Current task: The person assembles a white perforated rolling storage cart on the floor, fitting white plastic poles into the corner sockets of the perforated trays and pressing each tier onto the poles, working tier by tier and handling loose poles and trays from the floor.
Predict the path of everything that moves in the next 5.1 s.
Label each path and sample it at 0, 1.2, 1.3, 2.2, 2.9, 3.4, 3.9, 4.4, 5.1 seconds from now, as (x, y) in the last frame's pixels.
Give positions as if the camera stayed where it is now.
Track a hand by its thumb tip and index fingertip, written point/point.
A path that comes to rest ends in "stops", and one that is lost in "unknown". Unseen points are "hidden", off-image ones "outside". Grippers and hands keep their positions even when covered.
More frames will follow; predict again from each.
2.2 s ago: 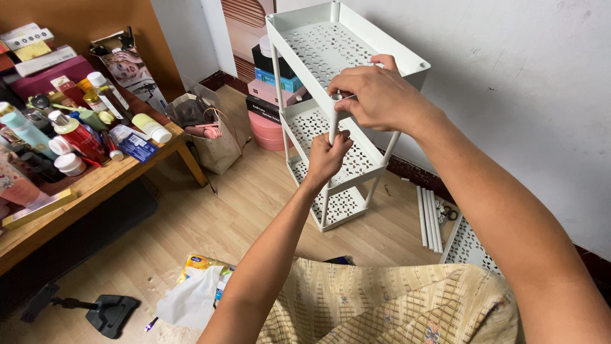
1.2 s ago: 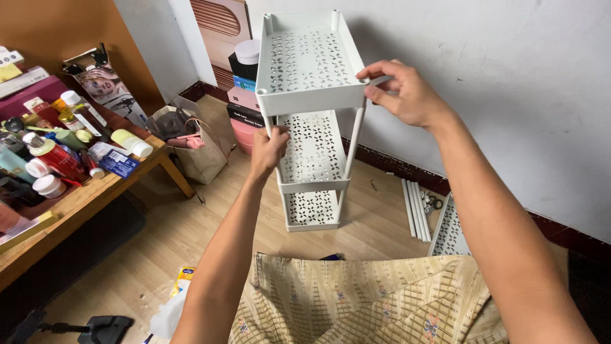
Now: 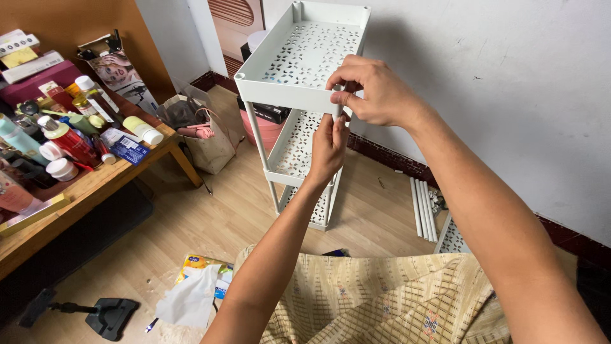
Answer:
white perforated three-tier cart: (304, 119) (300, 122) (298, 122) (296, 125) (313, 123) (323, 122) (321, 128) stops
left hand: (341, 119)/(348, 121) (341, 125)/(341, 135) (341, 124)/(340, 135) (343, 126)/(341, 132) (291, 121)/(292, 115) (339, 135)/(340, 134) (336, 138)/(336, 138) (336, 140)/(336, 139) (299, 131)/(302, 129)

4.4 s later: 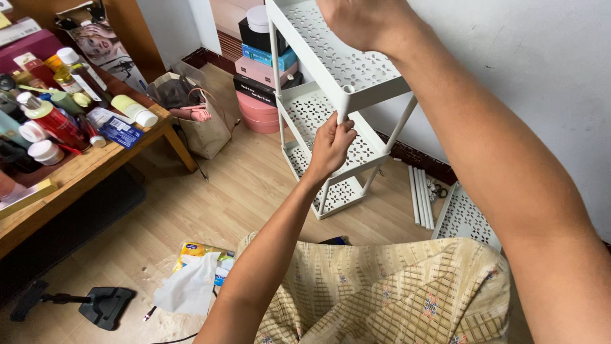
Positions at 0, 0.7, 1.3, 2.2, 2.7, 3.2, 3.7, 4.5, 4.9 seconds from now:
white perforated three-tier cart: (336, 113) (338, 118) (322, 111) (327, 105) (331, 111) (323, 113) (337, 109) (343, 102) (340, 105)
left hand: (351, 129)/(350, 128) (311, 119)/(314, 116) (250, 94)/(237, 85) (325, 119)/(327, 118) (366, 122)/(367, 123) (367, 125)/(370, 124) (378, 124)/(380, 120) (355, 118)/(351, 114) (297, 74)/(292, 69)
right hand: (293, 10)/outside (325, 85)/(328, 67) (361, 70)/(367, 55) (409, 45)/(407, 29) (405, 33)/(402, 27) unknown

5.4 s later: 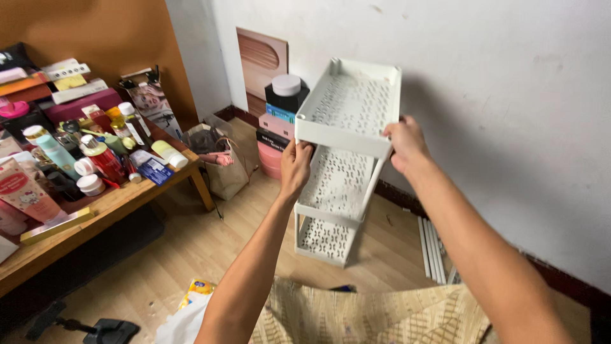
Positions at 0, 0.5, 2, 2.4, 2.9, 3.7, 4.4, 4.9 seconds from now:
left hand: (307, 145)/(312, 141) (336, 161)/(337, 159) (355, 169)/(355, 176) (356, 169)/(356, 175) (315, 160)/(314, 160) (303, 155)/(304, 156) (322, 172)/(318, 186) (324, 173)/(318, 185)
right hand: (384, 129)/(389, 116) (397, 104)/(396, 97) (329, 55)/(328, 60) (311, 122)/(330, 93) (339, 132)/(345, 120) (397, 121)/(401, 110) unknown

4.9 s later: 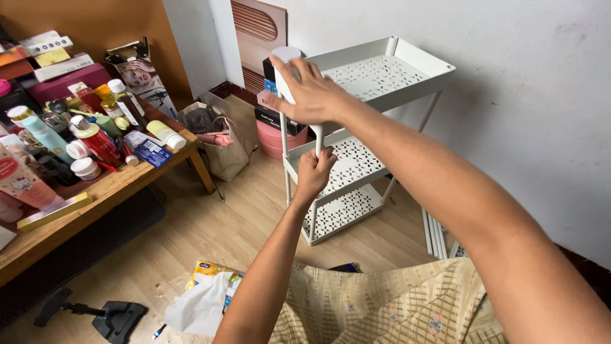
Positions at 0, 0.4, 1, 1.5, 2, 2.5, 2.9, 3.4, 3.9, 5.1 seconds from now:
white perforated three-tier cart: (351, 143) (349, 140) (347, 144) (339, 145) (352, 141) (348, 135) (345, 137) (344, 136) (345, 134) (336, 135)
left hand: (332, 152)/(326, 165) (330, 150)/(326, 163) (289, 126)/(294, 129) (289, 119)/(291, 123) (327, 131)/(330, 132) (355, 145)/(356, 151) (350, 149)/(349, 162) (348, 149)/(349, 157) (347, 149)/(347, 153) (273, 102)/(277, 104)
right hand: (265, 94)/(276, 49) (264, 106)/(273, 52) (298, 116)/(303, 85) (308, 124)/(310, 97) (370, 117)/(372, 95) (387, 122)/(393, 94) (304, 27)/outside (282, 68)/(294, 15) (297, 107)/(318, 64) (381, 99)/(379, 85)

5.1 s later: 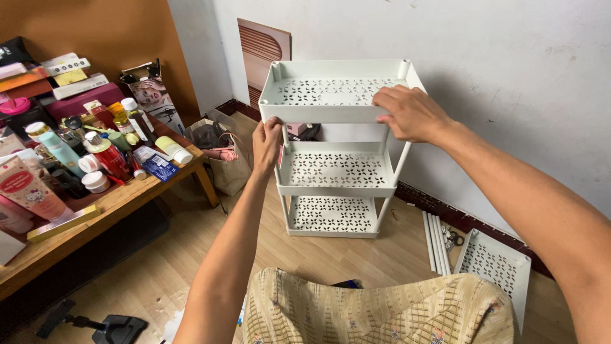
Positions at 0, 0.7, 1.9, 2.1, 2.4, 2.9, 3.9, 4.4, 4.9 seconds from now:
white perforated three-tier cart: (336, 153) (335, 150) (332, 154) (332, 155) (335, 153) (335, 159) (358, 167) (358, 165) (362, 164)
left hand: (276, 121)/(279, 123) (333, 146)/(337, 147) (347, 163)/(348, 157) (347, 165)/(349, 153) (346, 167)/(347, 152) (309, 154)/(306, 145) (335, 161)/(337, 170) (333, 157)/(339, 169) (332, 163)/(336, 169)
right hand: (378, 120)/(377, 106) (404, 107)/(400, 93) (294, 76)/(302, 43) (296, 92)/(300, 50) (289, 124)/(300, 86) (309, 136)/(313, 124) unknown

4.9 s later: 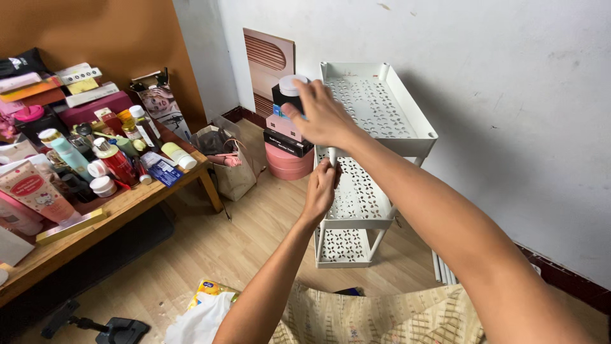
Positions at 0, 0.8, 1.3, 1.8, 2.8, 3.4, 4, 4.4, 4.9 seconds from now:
white perforated three-tier cart: (361, 170) (349, 167) (344, 172) (328, 210) (328, 210) (328, 210) (328, 210) (328, 210) (347, 170)
white plastic pole: (436, 265) (436, 265) (436, 265) (436, 265) (416, 257) (420, 259) (443, 200) (423, 136) (359, 107)
left hand: (330, 169)/(335, 176) (327, 204)/(332, 205) (322, 225)/(318, 225) (381, 282)/(375, 275) (410, 307)/(407, 292) (403, 296)/(402, 287) (414, 248)/(413, 236) (362, 167)/(356, 155) (340, 147)/(332, 134)
right hand: (287, 108)/(300, 82) (415, 129)/(408, 110) (429, 125)/(419, 120) (462, 224)/(451, 227) (410, 296)/(414, 287) (403, 291)/(417, 278) (438, 194)/(432, 206) (435, 97)/(428, 121) (357, 65)/(355, 88)

